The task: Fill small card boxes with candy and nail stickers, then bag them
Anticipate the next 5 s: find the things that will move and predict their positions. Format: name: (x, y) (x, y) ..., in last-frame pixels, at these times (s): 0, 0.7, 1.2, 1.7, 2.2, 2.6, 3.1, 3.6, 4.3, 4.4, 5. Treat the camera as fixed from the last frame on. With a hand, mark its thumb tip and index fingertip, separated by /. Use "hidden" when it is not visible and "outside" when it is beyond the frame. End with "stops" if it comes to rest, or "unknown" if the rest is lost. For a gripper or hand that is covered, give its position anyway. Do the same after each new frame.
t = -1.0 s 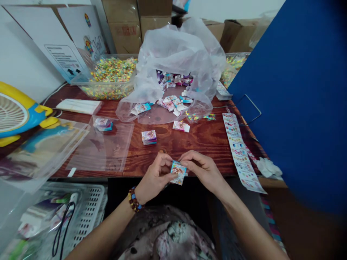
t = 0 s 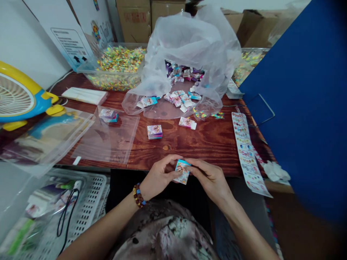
small blue card box: (182, 172) (182, 172) (178, 146) (174, 146) (171, 147) stops
nail sticker strip: (247, 153) (247, 153) (247, 153) (250, 153) (208, 145) (196, 156) (196, 154) (196, 153) (198, 152) (198, 151) (193, 148)
small wrapped candy packet: (218, 116) (218, 116) (218, 116) (218, 116) (218, 116) (218, 116) (218, 116) (218, 116) (212, 131) (212, 130) (195, 149)
left hand: (184, 172)/(183, 159) (186, 172)/(184, 165) (175, 151)/(180, 139) (185, 155)/(190, 142) (206, 144)/(203, 151) (202, 147)/(201, 149) (195, 152)/(195, 150) (201, 149)/(196, 151) (202, 148)/(197, 151) (201, 147)/(196, 150) (197, 144)/(196, 146)
right hand: (189, 166)/(182, 160) (187, 168)/(183, 166) (241, 141)/(236, 134) (253, 141)/(246, 140) (228, 131)/(221, 135) (206, 152)/(200, 145) (200, 151)/(200, 154) (198, 147)/(199, 151) (215, 129)/(215, 129) (215, 130)/(216, 129) (194, 151)/(198, 153)

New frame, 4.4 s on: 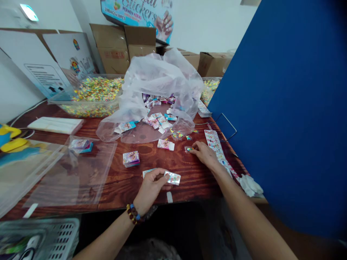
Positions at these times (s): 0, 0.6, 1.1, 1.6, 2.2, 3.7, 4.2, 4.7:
small pink card box: (165, 145) (165, 145) (165, 145) (169, 145) (166, 164) (164, 177) (164, 183) (167, 190)
nail sticker strip: (172, 178) (168, 174) (173, 168) (191, 161) (173, 163) hidden hidden hidden
small wrapped candy packet: (189, 149) (171, 174) (173, 170) (192, 161) (172, 164) hidden hidden hidden
left hand: (173, 174)/(172, 175) (170, 170)/(171, 172) (174, 165)/(173, 165) (164, 148)/(167, 142) (162, 172)/(163, 161) (163, 179)/(164, 167) (164, 187)/(164, 175) (165, 194)/(163, 182)
right hand: (191, 149)/(192, 148) (171, 176)/(175, 178) (175, 168)/(175, 169) (194, 160)/(193, 163) (174, 163)/(175, 166) (170, 173)/(168, 169) (169, 181)/(165, 179) (173, 177)/(168, 181)

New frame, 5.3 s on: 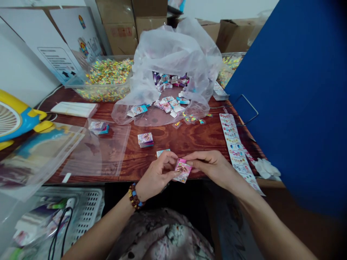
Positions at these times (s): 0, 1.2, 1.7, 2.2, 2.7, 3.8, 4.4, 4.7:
small pink card box: (182, 170) (176, 168) (166, 152) (158, 155) stops
nail sticker strip: (237, 152) (237, 152) (237, 152) (239, 153) (200, 151) (188, 162) (189, 159) (188, 156)
left hand: (181, 172)/(179, 161) (178, 174)/(176, 156) (166, 158)/(168, 146) (161, 162)/(162, 148) (195, 152)/(193, 159) (183, 158)/(188, 154) (190, 155)/(187, 154) (189, 152)/(185, 152)
right hand: (187, 161)/(181, 163) (181, 165)/(179, 163) (232, 140)/(228, 133) (238, 142)/(232, 142) (219, 130)/(217, 139) (188, 158)/(191, 158) (203, 126)/(202, 129) (204, 122)/(204, 123)

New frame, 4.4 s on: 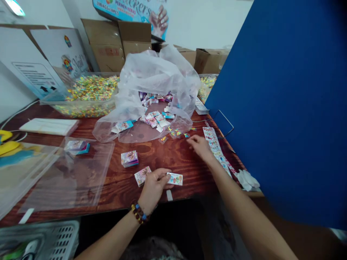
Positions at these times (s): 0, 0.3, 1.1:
nail sticker strip: (175, 179) (173, 175) (174, 167)
small wrapped candy packet: (187, 136) (187, 135) (174, 170)
left hand: (175, 175)/(172, 172) (173, 172)/(171, 171) (177, 168)/(173, 164)
right hand: (187, 141)/(187, 143) (188, 136)/(189, 138) (177, 168)/(179, 171)

